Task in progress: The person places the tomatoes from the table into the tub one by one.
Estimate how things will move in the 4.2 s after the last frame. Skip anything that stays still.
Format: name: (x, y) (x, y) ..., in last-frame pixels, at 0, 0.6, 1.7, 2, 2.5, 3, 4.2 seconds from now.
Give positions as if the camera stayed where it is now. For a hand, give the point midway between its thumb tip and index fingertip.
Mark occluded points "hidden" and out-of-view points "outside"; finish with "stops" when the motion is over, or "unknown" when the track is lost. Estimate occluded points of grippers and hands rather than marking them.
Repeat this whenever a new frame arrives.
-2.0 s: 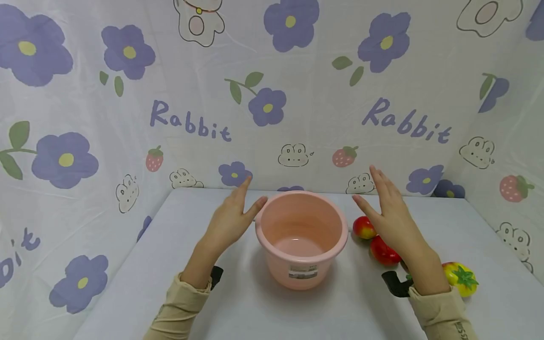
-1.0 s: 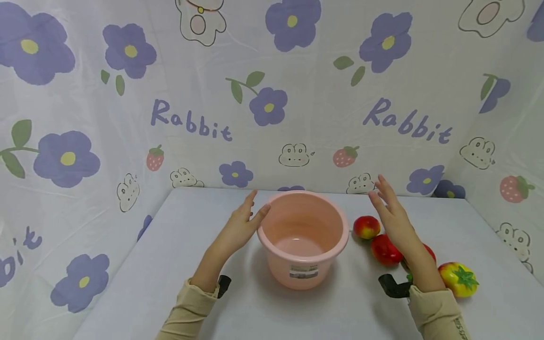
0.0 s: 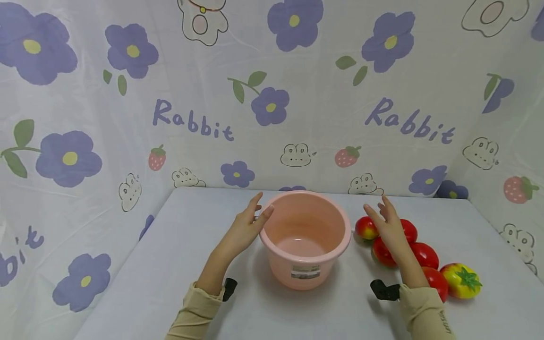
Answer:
red and yellow tomato: (366, 229) (366, 229) (367, 226) (366, 225) (367, 223) (369, 220) (368, 183)
right hand: (370, 197) (364, 204) (365, 210) (365, 210) (367, 208) (369, 204) (370, 171)

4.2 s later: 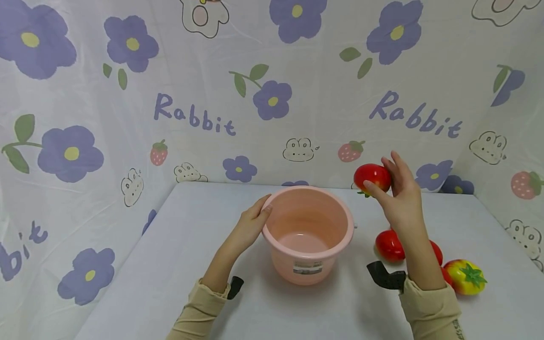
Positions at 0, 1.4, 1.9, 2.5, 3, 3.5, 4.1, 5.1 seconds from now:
red and yellow tomato: (371, 179) (335, 158) (318, 160) (304, 162) (300, 168) (296, 237) stops
right hand: (374, 167) (338, 147) (321, 150) (307, 151) (302, 156) (300, 157) (302, 159) (325, 158)

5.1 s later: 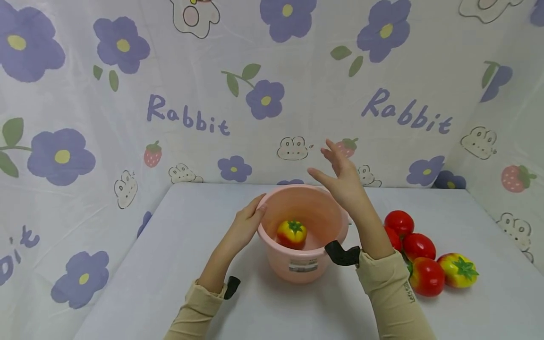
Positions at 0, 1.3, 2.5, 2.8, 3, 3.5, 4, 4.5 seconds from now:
right hand: (318, 156) (350, 166) (371, 185) (374, 189) (375, 191) (384, 198) unknown

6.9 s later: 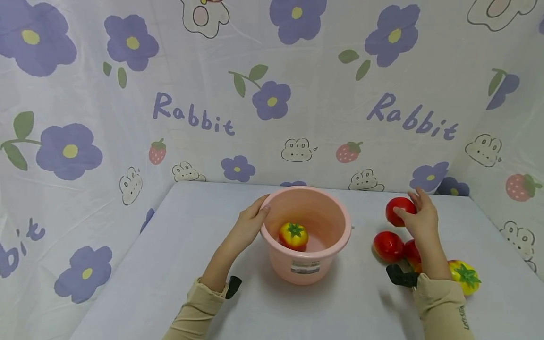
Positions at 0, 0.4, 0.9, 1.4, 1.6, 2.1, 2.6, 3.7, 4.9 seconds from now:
red tomato: hidden (399, 202) (397, 189) (385, 175) (379, 171) (364, 163) (343, 158) (305, 168) (315, 248)

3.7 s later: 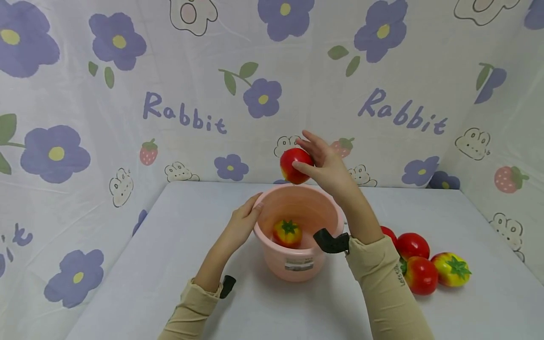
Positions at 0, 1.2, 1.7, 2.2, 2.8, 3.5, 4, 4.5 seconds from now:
red tomato: (297, 165) (308, 245) stops
right hand: (301, 150) (308, 150) (310, 154) (322, 161) (337, 171) (354, 187) (367, 201) (376, 212)

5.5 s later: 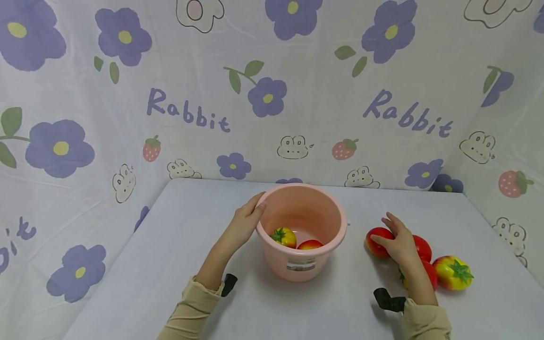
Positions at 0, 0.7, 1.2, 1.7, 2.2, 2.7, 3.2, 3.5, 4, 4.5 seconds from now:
red tomato: (379, 242) (379, 241) (380, 238) (382, 224) (384, 209) (384, 198) (378, 189) (374, 182) (366, 171) (354, 164)
right hand: (376, 219) (375, 219) (374, 215) (376, 202) (376, 189) (373, 180) unknown

